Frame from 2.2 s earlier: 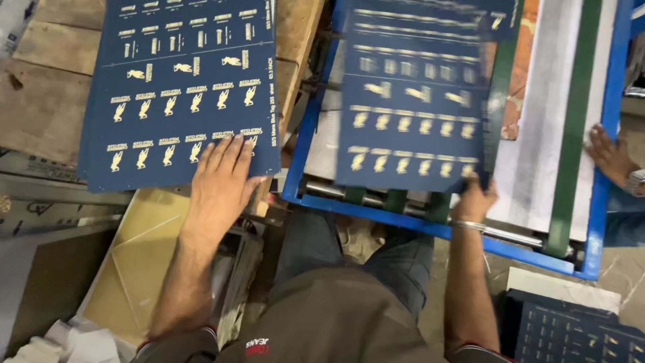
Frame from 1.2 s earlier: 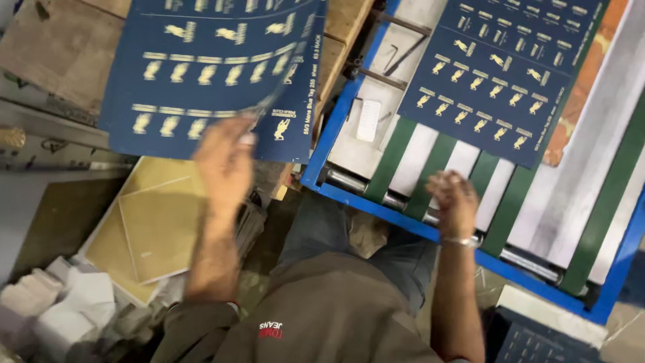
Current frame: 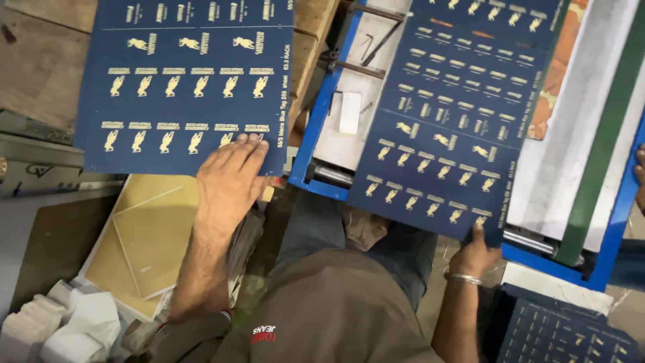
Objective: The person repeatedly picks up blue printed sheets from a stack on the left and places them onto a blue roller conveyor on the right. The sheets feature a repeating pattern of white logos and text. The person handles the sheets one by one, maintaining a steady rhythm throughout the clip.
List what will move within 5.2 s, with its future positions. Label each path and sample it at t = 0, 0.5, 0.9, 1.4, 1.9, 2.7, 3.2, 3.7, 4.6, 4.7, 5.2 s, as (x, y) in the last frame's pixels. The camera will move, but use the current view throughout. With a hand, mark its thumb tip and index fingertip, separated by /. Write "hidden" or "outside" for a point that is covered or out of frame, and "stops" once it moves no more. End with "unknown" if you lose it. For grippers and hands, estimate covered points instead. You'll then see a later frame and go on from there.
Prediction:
blue printed sheet: (448, 126) (470, 82) (475, 47) (475, 47) hidden hidden hidden hidden hidden hidden hidden
blue printed sheet: (190, 61) (190, 61) (190, 61) (262, 81) (463, 80) (457, 114) (463, 62) (463, 62) (463, 62) (463, 62) hidden
blue printed sheet: hidden hidden hidden (188, 61) (188, 61) (188, 61) (187, 64) (277, 77) (449, 112) (448, 125) (456, 105)
left hand: (265, 176)/(264, 141) (261, 176)/(264, 145) (246, 182)/(244, 143) (339, 200)/(339, 165) (263, 164)/(259, 129) (257, 175)/(262, 140) (245, 181)/(251, 145) (361, 218)/(360, 176) (260, 180)/(258, 140) (256, 178)/(255, 138) (254, 174)/(255, 141)
right hand: (479, 224)/(490, 221) (489, 174)/(494, 176) (458, 181)/(455, 177) (364, 189)/(357, 163) (512, 170)/(524, 168) (492, 199)/(504, 197) (465, 179)/(457, 174) (357, 192)/(357, 170) (493, 211)/(507, 210) (484, 226)/(497, 221) (493, 196)/(503, 200)

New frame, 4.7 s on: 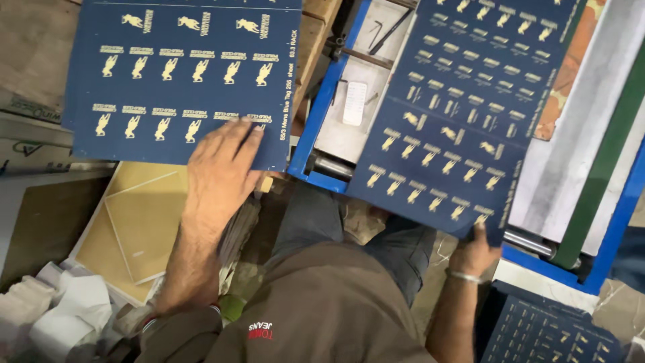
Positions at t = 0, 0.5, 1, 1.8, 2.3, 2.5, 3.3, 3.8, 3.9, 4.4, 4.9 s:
blue printed sheet: (456, 126) (468, 108) (494, 40) (494, 40) (494, 40) (494, 40) hidden hidden hidden hidden hidden
blue printed sheet: (186, 55) (186, 55) (183, 53) (387, 83) (461, 112) (448, 132) (469, 65) stops
blue printed sheet: hidden hidden hidden (178, 55) (178, 55) (178, 55) (181, 55) (273, 70) (298, 73) (470, 102) (443, 140)
left hand: (257, 172)/(257, 131) (254, 168)/(257, 134) (240, 176)/(248, 139) (276, 165)/(257, 120) (260, 169)/(254, 127) (260, 165)/(257, 126) (236, 166)/(243, 137) (365, 206)/(358, 170) (346, 214)/(342, 169) (258, 151)/(249, 119) (259, 165)/(253, 132)
right hand: (480, 224)/(493, 220) (490, 195)/(499, 199) (450, 180)/(444, 174) (467, 177)/(476, 166) (492, 208)/(503, 202) (477, 229)/(487, 221) (451, 182)/(445, 177) (370, 176)/(363, 158) (392, 171)/(386, 160) (507, 192)/(518, 184) (468, 241)/(476, 234)

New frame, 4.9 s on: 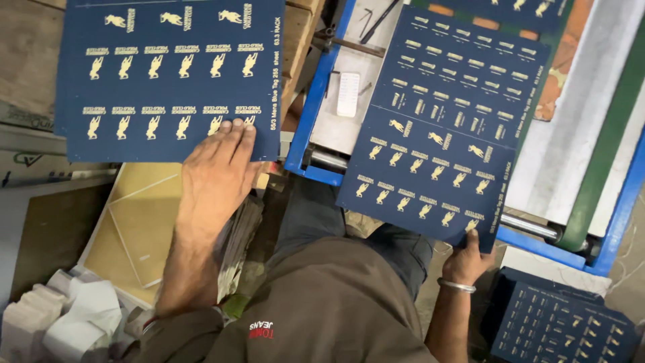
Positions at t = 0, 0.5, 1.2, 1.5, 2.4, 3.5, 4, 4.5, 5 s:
blue printed sheet: (443, 129) (463, 74) (470, 30) (470, 30) (470, 30) hidden hidden hidden hidden
blue printed sheet: (173, 50) (173, 50) (170, 54) (293, 65) (443, 129) (472, 31) (472, 31) (472, 31) hidden
blue printed sheet: hidden hidden hidden (121, 64) (121, 64) (194, 54) (378, 63) (474, 99) (451, 114)
left hand: (257, 162)/(249, 129) (249, 171)/(249, 143) (219, 130)/(216, 109) (352, 206)/(351, 162) (245, 144)/(236, 108) (252, 148)/(252, 123) (300, 161)/(283, 122) (260, 157)/(252, 120) (259, 158)/(254, 124)
right hand: (473, 231)/(481, 223) (495, 169)/(501, 165) (412, 169)/(405, 155) (380, 161)/(378, 145) (467, 221)/(482, 213) (420, 170)/(412, 156) (457, 157)/(462, 144) (509, 191)/(520, 184) (483, 213)/(497, 210)

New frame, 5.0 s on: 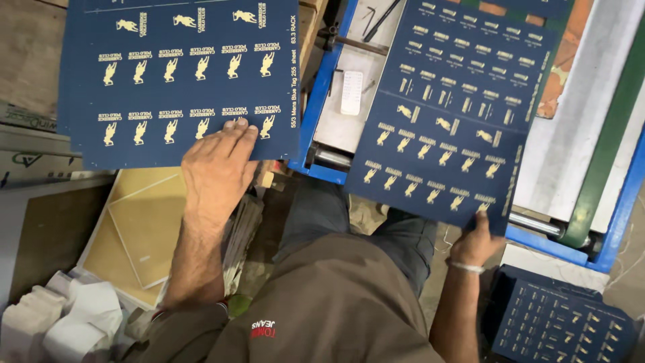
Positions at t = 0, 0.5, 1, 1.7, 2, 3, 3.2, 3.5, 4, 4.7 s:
blue printed sheet: (448, 116) (459, 67) (428, 12) (428, 12) (428, 12) hidden hidden hidden hidden hidden
blue printed sheet: (186, 50) (174, 60) (291, 77) (461, 100) (440, 131) (434, 59) stops
blue printed sheet: hidden hidden (170, 76) (170, 76) (170, 76) (169, 67) (187, 65) (304, 66) (472, 95) (448, 129)
left hand: (257, 160)/(253, 127) (245, 160)/(244, 130) (358, 200)/(358, 162) (258, 131)/(249, 107) (264, 159)/(259, 125) (208, 160)/(208, 122) (247, 156)/(243, 120) (355, 206)/(348, 163) (245, 148)/(240, 119) (244, 161)/(244, 128)
right hand: (480, 213)/(493, 210) (471, 166)/(467, 166) (378, 173)/(372, 147) (508, 193)/(518, 189) (473, 230)/(487, 219) (451, 183)/(444, 176) (419, 179)/(410, 167) (389, 168)/(387, 147) (502, 183)/(515, 183) (471, 228)/(486, 220)

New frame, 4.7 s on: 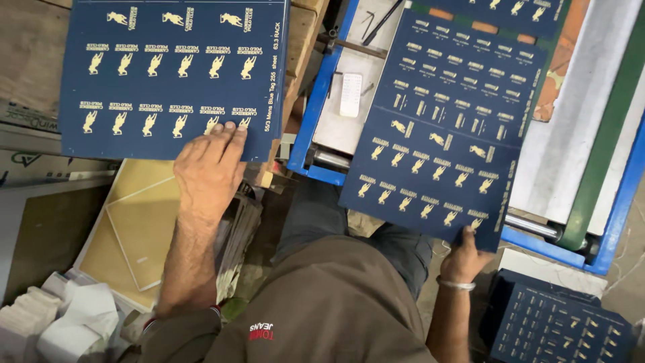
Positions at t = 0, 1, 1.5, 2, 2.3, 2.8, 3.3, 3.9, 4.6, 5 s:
blue printed sheet: (443, 129) (444, 53) (444, 53) (444, 53) (444, 53) hidden hidden hidden hidden hidden
blue printed sheet: (173, 48) (229, 69) (392, 78) (443, 120) (440, 133) (450, 90) (428, 53) stops
blue printed sheet: hidden (166, 56) (166, 56) (166, 56) (166, 56) (166, 56) (175, 65) (394, 80) (435, 136) (443, 114)
left hand: (241, 161)/(241, 127) (311, 179)/(314, 156) (262, 158)/(243, 118) (237, 155)/(237, 124) (238, 158)/(239, 128) (240, 164)/(238, 132) (237, 151)/(237, 133) (260, 158)/(241, 117) (242, 159)/(240, 125) (238, 160)/(239, 131)
right hand: (468, 227)/(482, 220) (383, 187)/(371, 163) (472, 172)/(477, 162) (494, 222)/(500, 212) (481, 242)/(488, 230) (489, 183)/(489, 178) (403, 182)/(395, 168) (471, 170)/(479, 159) (472, 236)/(481, 226) (482, 207)/(489, 200)

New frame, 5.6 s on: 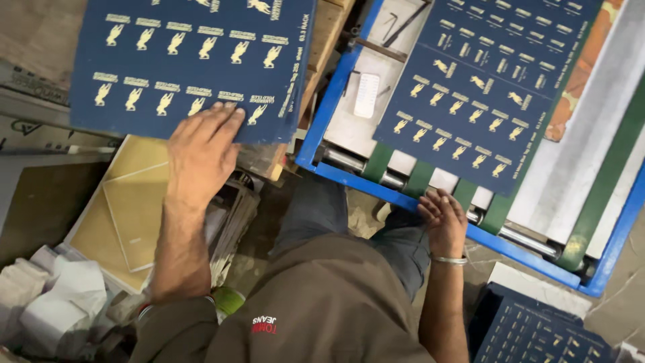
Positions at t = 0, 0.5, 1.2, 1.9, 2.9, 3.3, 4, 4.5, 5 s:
blue printed sheet: (192, 42) (321, 58) (482, 128) (467, 120) (553, 30) (553, 30) (553, 30) hidden hidden
blue printed sheet: hidden (201, 40) (201, 40) (201, 40) (299, 63) (461, 92) (452, 149) (471, 103) (489, 68)
left hand: (235, 143)/(240, 111) (366, 214)/(371, 174) (264, 141)/(268, 112) (262, 149)/(270, 120) (361, 214)/(362, 172) (273, 136)/(267, 101) (263, 150)/(268, 119) (266, 157)/(267, 121) (226, 131)/(233, 100)
right hand: (446, 197)/(440, 189) (392, 170)/(394, 148) (500, 225)/(513, 218) (489, 215)/(502, 215) (391, 178)/(385, 162) (507, 197)/(521, 189) (478, 251)/(487, 242) (493, 197)/(498, 191) (440, 187)/(432, 178)

